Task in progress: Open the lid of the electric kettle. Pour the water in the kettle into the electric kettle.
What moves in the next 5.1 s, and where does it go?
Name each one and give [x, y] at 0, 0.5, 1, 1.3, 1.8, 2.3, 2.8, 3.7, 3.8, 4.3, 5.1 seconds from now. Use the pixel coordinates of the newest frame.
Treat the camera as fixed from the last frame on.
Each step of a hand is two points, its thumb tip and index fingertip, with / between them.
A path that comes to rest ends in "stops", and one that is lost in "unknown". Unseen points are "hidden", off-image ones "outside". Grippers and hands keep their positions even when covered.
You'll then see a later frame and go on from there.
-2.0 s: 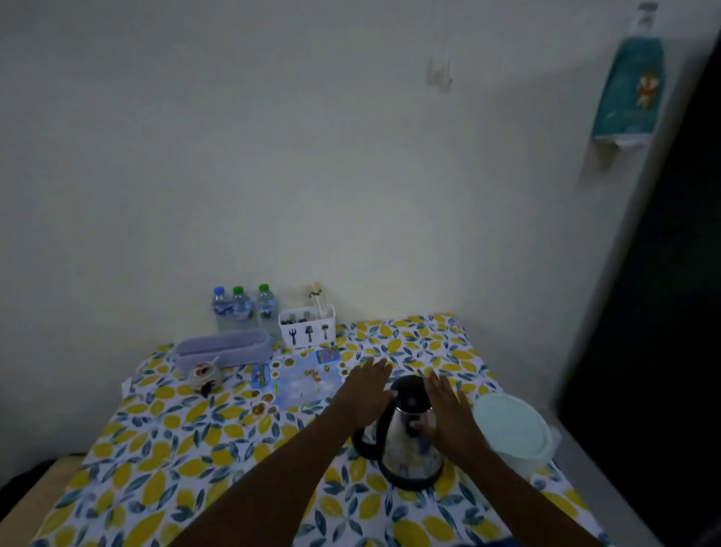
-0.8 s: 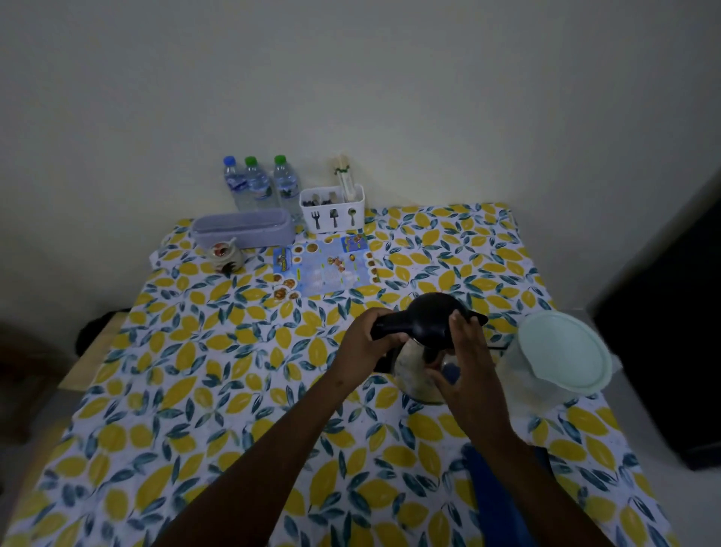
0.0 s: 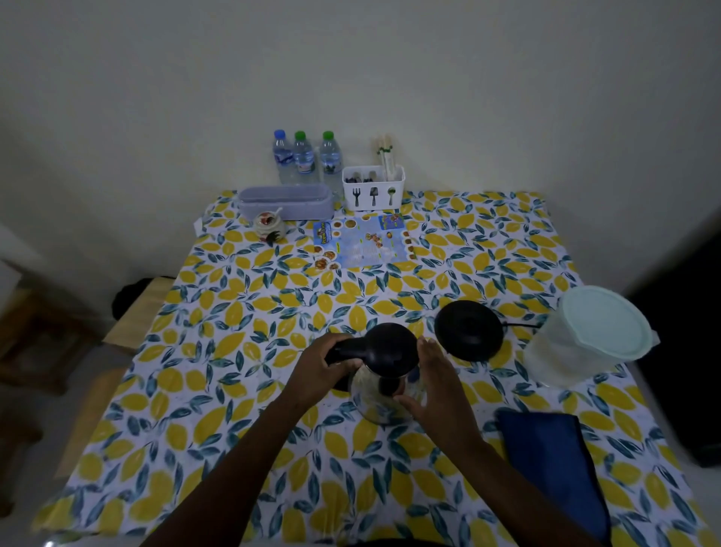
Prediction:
clear plastic pitcher with mint lid: [587, 336] [587, 336] [587, 336] [587, 336] [587, 336] [587, 336] [587, 336] [586, 330] [586, 331] [580, 332] [477, 327]
left hand: [361, 358]/[358, 343] [405, 348]/[384, 316] [353, 328]/[356, 307] [325, 338]/[341, 326] [306, 344]/[294, 322] [439, 378]/[441, 345] [577, 377]/[580, 344] [627, 364]/[609, 312] [625, 363]/[609, 313] [620, 361]/[601, 310] [502, 328]/[480, 287]
right hand: [393, 395]/[422, 340] [397, 393]/[425, 345] [398, 393]/[424, 344] [396, 394]/[424, 345] [396, 398]/[424, 348] [459, 431]/[499, 395] [613, 425]/[645, 407] [633, 317]/[628, 354] [632, 318]/[634, 350] [636, 325]/[640, 358] [513, 279]/[520, 305]

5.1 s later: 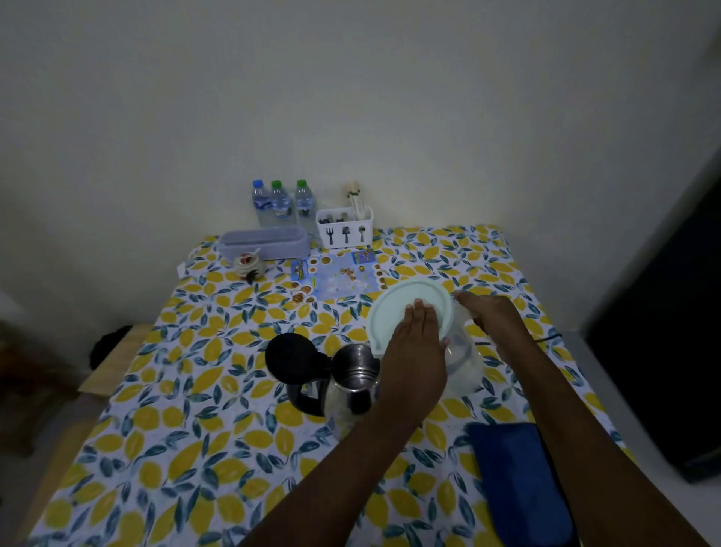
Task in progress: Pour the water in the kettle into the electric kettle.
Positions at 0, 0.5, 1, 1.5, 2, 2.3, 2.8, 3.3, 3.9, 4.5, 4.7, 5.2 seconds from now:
clear plastic pitcher with mint lid: [428, 336] [417, 344] [416, 348] [420, 349] [421, 351] [421, 350] [421, 346] [420, 344] [421, 348] [428, 354] [449, 350] [524, 344]
left hand: [444, 333]/[424, 300] [428, 337]/[399, 308] [422, 341]/[394, 316] [422, 342]/[392, 317] [421, 345]/[392, 320] [420, 344]/[392, 320] [423, 342]/[395, 316] [420, 337]/[393, 314] [418, 342]/[392, 317] [456, 355]/[438, 321] [480, 357]/[468, 323] [564, 357]/[556, 322]
right hand: [452, 291]/[462, 314] [422, 293]/[439, 313] [417, 295]/[441, 314] [415, 297]/[447, 314] [414, 300]/[442, 320] [414, 299]/[443, 316] [418, 297]/[439, 316] [415, 294]/[441, 313] [412, 297]/[442, 317] [463, 318]/[473, 345] [490, 325]/[500, 348] [569, 330]/[573, 347]

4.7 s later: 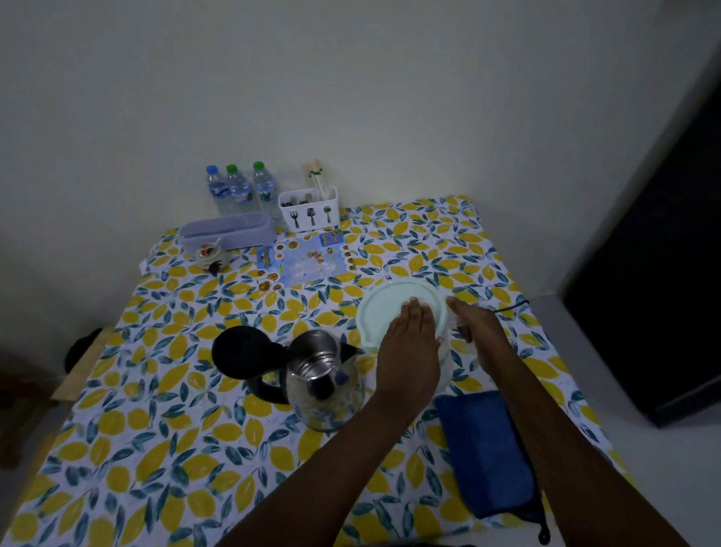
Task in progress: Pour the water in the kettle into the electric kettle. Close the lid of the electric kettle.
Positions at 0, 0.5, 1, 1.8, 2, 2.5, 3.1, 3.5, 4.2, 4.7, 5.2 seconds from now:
clear plastic pitcher with mint lid: [407, 328] [484, 316] [506, 314] [512, 321] stops
blue cloth with black trim: [487, 455] [487, 455] [487, 455] [487, 455] [487, 455] [487, 455] [487, 455] [487, 455] [487, 455] [487, 455] [480, 440]
left hand: [433, 334]/[420, 300] [519, 325]/[512, 291] [535, 333]/[533, 302] [473, 362]/[474, 334] [420, 379]/[420, 351] [260, 386]/[249, 353] [295, 357]/[290, 313] [328, 370]/[322, 325] [331, 360]/[329, 326] [417, 420]/[423, 394] [433, 438]/[437, 411]
right hand: [446, 300]/[455, 322] [528, 297]/[532, 314] [550, 303]/[543, 317] [513, 372]/[540, 342] [461, 394]/[490, 353] [326, 425]/[351, 367] [322, 415]/[349, 361] [336, 402]/[361, 349] [347, 403]/[370, 351] [447, 449]/[471, 408] [460, 458]/[468, 427]

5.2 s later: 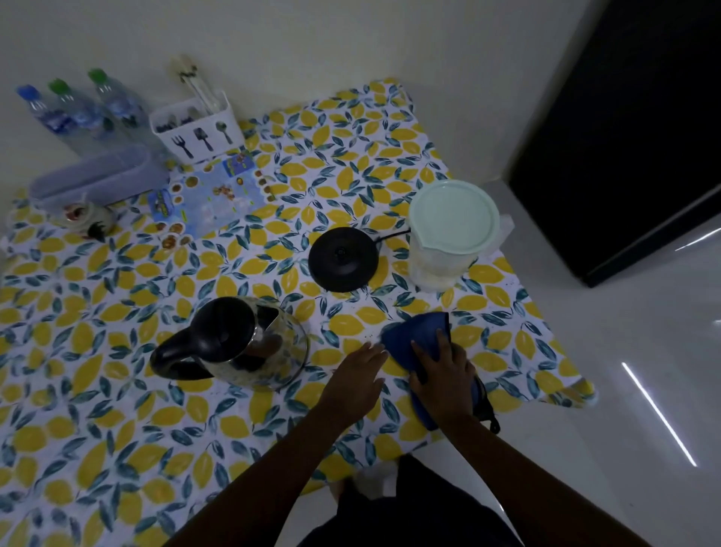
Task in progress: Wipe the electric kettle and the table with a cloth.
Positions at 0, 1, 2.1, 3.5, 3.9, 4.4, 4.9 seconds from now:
steel electric kettle with black lid and handle: [244, 344] [250, 353] [248, 340] [243, 347] [240, 351] [193, 320] [192, 315]
blue cloth with black trim: [430, 361] [272, 317] [262, 390] [284, 392] [308, 379] [321, 354] [319, 343]
left hand: [383, 375]/[384, 346] [241, 328]/[209, 295] [239, 323]/[219, 289] [217, 339]/[199, 304] [192, 353]/[180, 349] [146, 328]/[143, 339] [177, 378]/[125, 360]
right hand: [413, 382]/[419, 350] [246, 292]/[230, 285] [242, 384]/[292, 336] [266, 393]/[300, 355] [292, 390]/[319, 352] [309, 369]/[322, 326] [291, 358]/[311, 326]

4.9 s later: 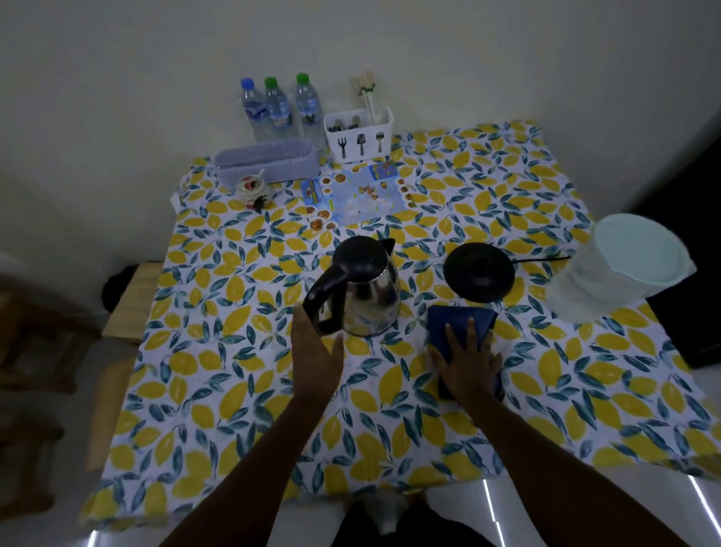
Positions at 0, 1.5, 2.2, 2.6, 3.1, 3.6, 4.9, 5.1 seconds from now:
blue cloth with black trim: [462, 342] [378, 398] [365, 410] [407, 366] [394, 408] [400, 383] [456, 346] [424, 387]
left hand: [342, 339]/[304, 311] [334, 431]/[312, 388] [333, 446]/[308, 393] [333, 447]/[308, 393] [334, 447]/[308, 393] [360, 444]/[330, 391] [363, 450]/[343, 383] [365, 439]/[342, 390]
right hand: [431, 350]/[450, 325] [381, 440]/[368, 410] [382, 466]/[361, 429] [405, 393]/[389, 361] [421, 469]/[391, 428] [406, 425]/[383, 393] [440, 368]/[438, 337] [423, 419]/[409, 387]

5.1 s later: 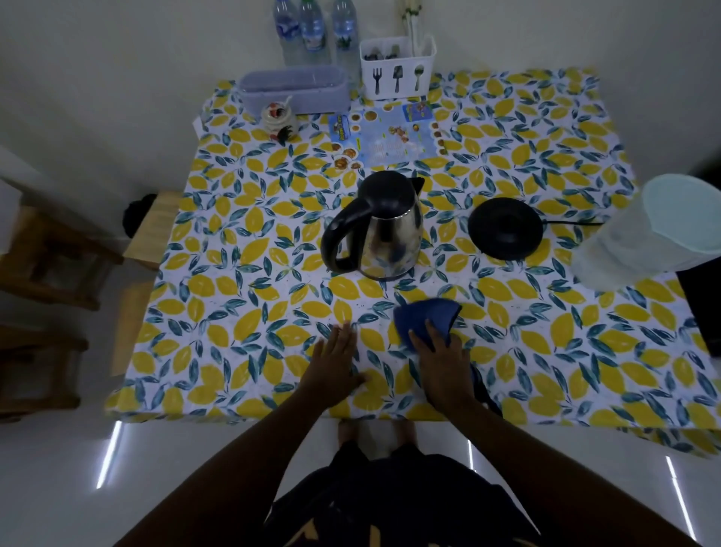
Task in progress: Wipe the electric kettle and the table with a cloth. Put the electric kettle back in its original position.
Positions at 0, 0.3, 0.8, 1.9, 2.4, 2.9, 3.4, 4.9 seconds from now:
steel electric kettle with black lid and handle: [386, 227] [386, 227] [386, 227] [386, 227] [386, 227] [386, 227] [386, 228] [521, 200]
blue cloth with black trim: [433, 333] [448, 337] [408, 340] [606, 350] [594, 358] stops
left hand: [370, 373]/[352, 326] [366, 373]/[350, 330] [364, 371]/[349, 331] [496, 366]/[488, 326] [443, 308]/[435, 272] [369, 231]/[352, 201] [362, 222]/[349, 231] [518, 171]/[508, 162]
right hand: [427, 363]/[418, 332] [449, 370]/[438, 337] [402, 369]/[393, 342] [572, 367]/[578, 344] [475, 334]/[494, 295] [390, 248]/[418, 188] [384, 245]/[408, 181] [525, 210]/[574, 157]

